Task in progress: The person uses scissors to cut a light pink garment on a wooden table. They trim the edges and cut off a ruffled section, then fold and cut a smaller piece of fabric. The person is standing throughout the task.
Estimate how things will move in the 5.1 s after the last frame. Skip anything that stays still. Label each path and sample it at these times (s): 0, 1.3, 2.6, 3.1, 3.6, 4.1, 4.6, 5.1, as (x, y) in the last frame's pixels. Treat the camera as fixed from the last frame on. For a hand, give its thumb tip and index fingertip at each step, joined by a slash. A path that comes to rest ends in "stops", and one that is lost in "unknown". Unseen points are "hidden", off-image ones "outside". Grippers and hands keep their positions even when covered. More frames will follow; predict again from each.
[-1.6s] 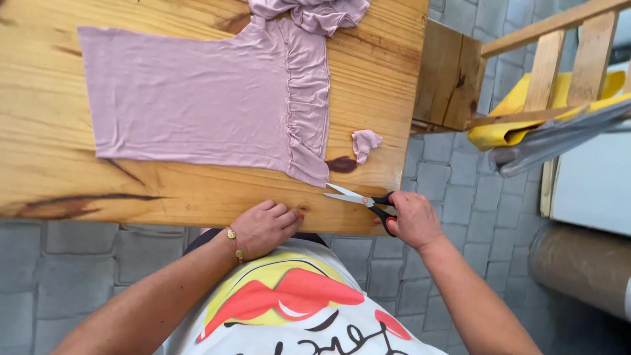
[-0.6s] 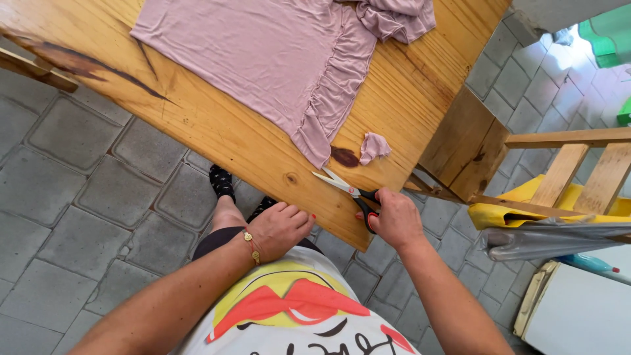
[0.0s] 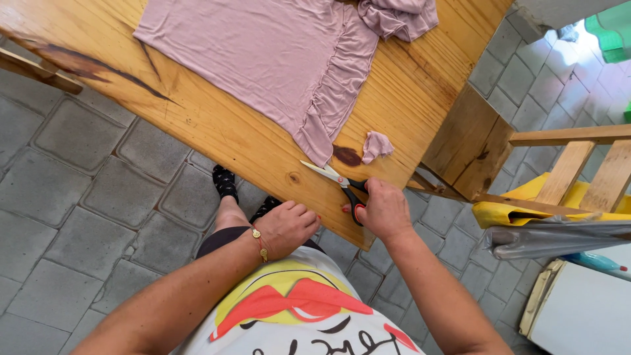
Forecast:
black-handled scissors: (343, 181) (333, 176) (330, 168) (332, 171) (331, 170) (328, 164) (325, 161) (323, 157)
left hand: (315, 228)/(315, 224) (313, 222)/(323, 203) (310, 222)/(324, 180) (309, 223)/(325, 180) (310, 222)/(326, 181) (310, 224)/(326, 184) (309, 219)/(323, 191) (309, 217)/(322, 192)
right hand: (361, 207)/(369, 190) (346, 201)/(360, 193) (343, 194)/(355, 182) (347, 196)/(357, 189) (348, 197)/(355, 182) (343, 189)/(354, 176) (339, 185)/(354, 175) (338, 181)/(350, 170)

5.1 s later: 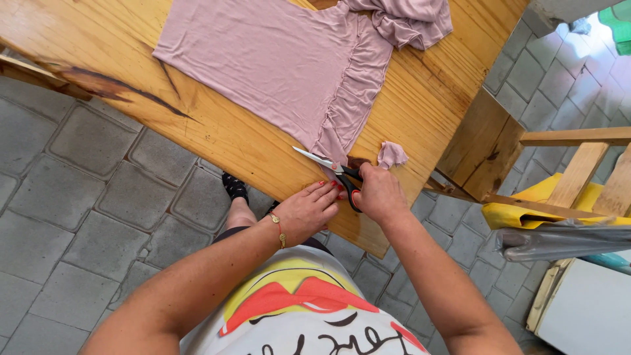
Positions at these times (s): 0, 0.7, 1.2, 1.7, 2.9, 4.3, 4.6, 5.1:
black-handled scissors: (337, 169) (336, 166) (333, 166) (327, 160) (323, 155) (311, 144) (306, 141) (299, 136)
left hand: (325, 228)/(337, 205) (322, 224)/(329, 207) (322, 225)/(329, 207) (323, 226)/(329, 207) (318, 233)/(333, 182) (321, 230)/(331, 191) stops
right hand: (353, 193)/(364, 181) (353, 188)/(365, 179) (354, 187)/(362, 178) (348, 183)/(358, 176) (343, 175)/(352, 168) (334, 167)/(342, 158) (327, 162)/(336, 153) (322, 157)/(329, 148)

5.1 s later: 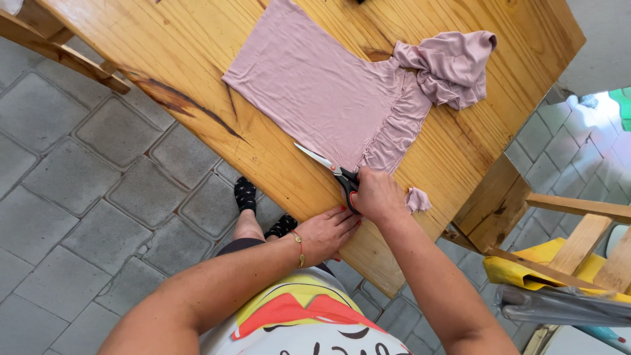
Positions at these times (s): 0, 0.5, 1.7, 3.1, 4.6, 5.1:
black-handled scissors: (336, 170) (331, 165) (318, 150) (309, 142) (297, 135) (286, 126)
left hand: (338, 262)/(360, 224) (342, 263)/(361, 223) (340, 261)/(360, 224) (342, 260)/(361, 223) (350, 257)/(362, 224) (349, 255)/(362, 224)
right hand: (355, 193)/(362, 185) (349, 187)/(359, 181) (337, 172)/(346, 166) (330, 167)/(341, 157) (320, 159)/(328, 152) (310, 150)/(317, 142)

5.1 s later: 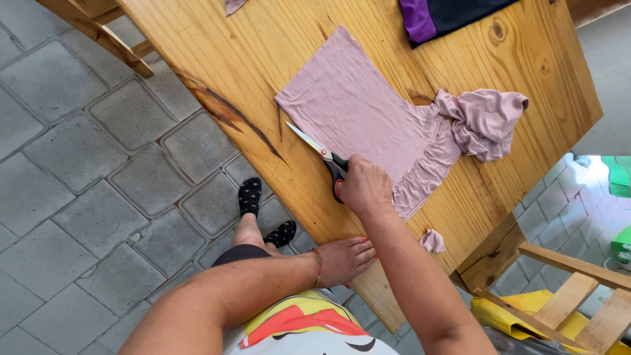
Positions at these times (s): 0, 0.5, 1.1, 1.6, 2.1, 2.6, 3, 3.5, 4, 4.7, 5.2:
black-handled scissors: (326, 155) (326, 153) (322, 147) (319, 143) (318, 142) (315, 138) (311, 133) (306, 130) (302, 128) (445, 236) (443, 234)
light pink ruffled garment: (367, 128) (367, 128) (367, 128) (367, 128) (367, 128) (367, 128) (367, 128) (367, 128) (367, 128) (362, 136) (342, 112)
left hand: (361, 285)/(378, 258) (362, 282)/(379, 257) (361, 289)/(378, 258) (352, 284)/(377, 256) (351, 286)/(377, 257) (352, 284)/(374, 258) (352, 286)/(375, 258) (352, 288)/(375, 258) (353, 285)/(374, 259) (315, 82)/(296, 56) (301, 20)/(296, 14)
right hand: (346, 182)/(354, 175) (344, 181)/(352, 174) (340, 175)/(348, 168) (340, 171)/(347, 165) (342, 170)/(347, 164) (336, 165)/(343, 159) (334, 161)/(340, 154) (330, 157)/(336, 151) (327, 154)/(332, 148) (433, 250)/(443, 268) (434, 246)/(437, 262)

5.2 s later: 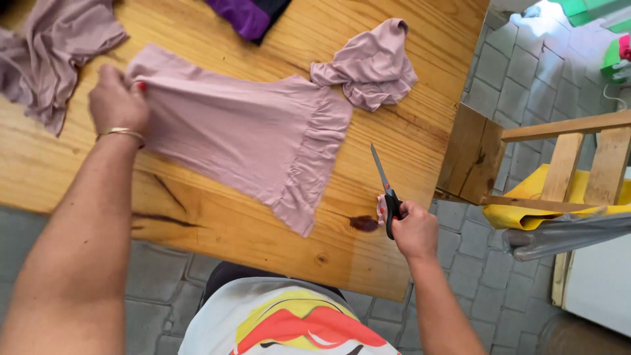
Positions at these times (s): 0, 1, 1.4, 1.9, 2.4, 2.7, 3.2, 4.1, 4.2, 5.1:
black-handled scissors: (389, 192) (338, 142) (346, 143) (317, 228) (279, 221) (284, 223) (281, 225) (269, 216) (269, 215) (264, 209)
light pink ruffled garment: (248, 128) (171, 107) (182, 113) (182, 113) (182, 113) (185, 113) (186, 116) (182, 118) stops
left hand: (135, 84)/(124, 83) (273, 182)/(257, 120) (299, 227)/(299, 167) (222, 220)/(226, 217) (240, 214)/(259, 216) (212, 194)/(228, 204) (244, 203)/(246, 212) (248, 206)/(248, 213) stops
right hand: (387, 208)/(398, 221) (333, 164)/(352, 167) (340, 165)/(358, 168) (324, 255)/(337, 250) (287, 246)/(302, 240) (292, 251)/(307, 243) (288, 250)/(306, 250) (275, 241)/(295, 237) (276, 241)/(296, 238) (272, 235)/(291, 231)

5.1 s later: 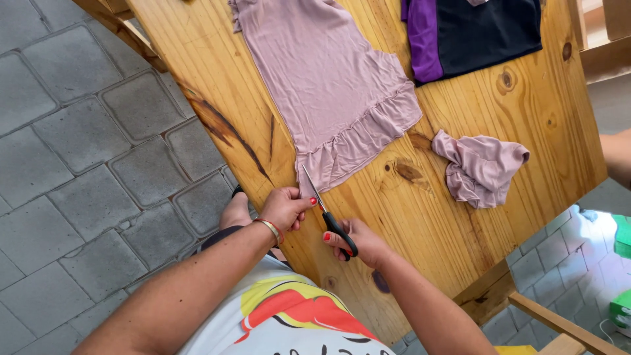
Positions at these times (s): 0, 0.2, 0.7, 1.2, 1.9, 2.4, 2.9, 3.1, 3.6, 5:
black-handled scissors: (326, 212) (326, 211) (323, 203) (320, 194) (319, 185) (315, 177) (316, 178) (314, 186) (342, 224) (401, 267)
narrow pink fabric strip: hidden hidden (307, 186) (307, 186) (307, 188) (308, 189) (307, 190) (306, 200) (290, 215) hidden
left hand: (314, 201)/(308, 207) (315, 202)/(309, 207) (316, 204)/(311, 209) (314, 208)/(312, 211) (313, 212)/(312, 215) (313, 213)/(310, 219) (315, 213)/(310, 219) (313, 220)/(309, 225) (286, 231)/(282, 234) (463, 156)/(489, 117)
right hand: (320, 238)/(334, 246) (319, 237)/(334, 245) (317, 226)/(332, 236) (313, 218)/(328, 227) (310, 207)/(326, 218) (306, 198)/(321, 209) (306, 201)/(325, 210) (306, 211)/(323, 218) (327, 254)/(341, 260) (377, 267)/(379, 276)

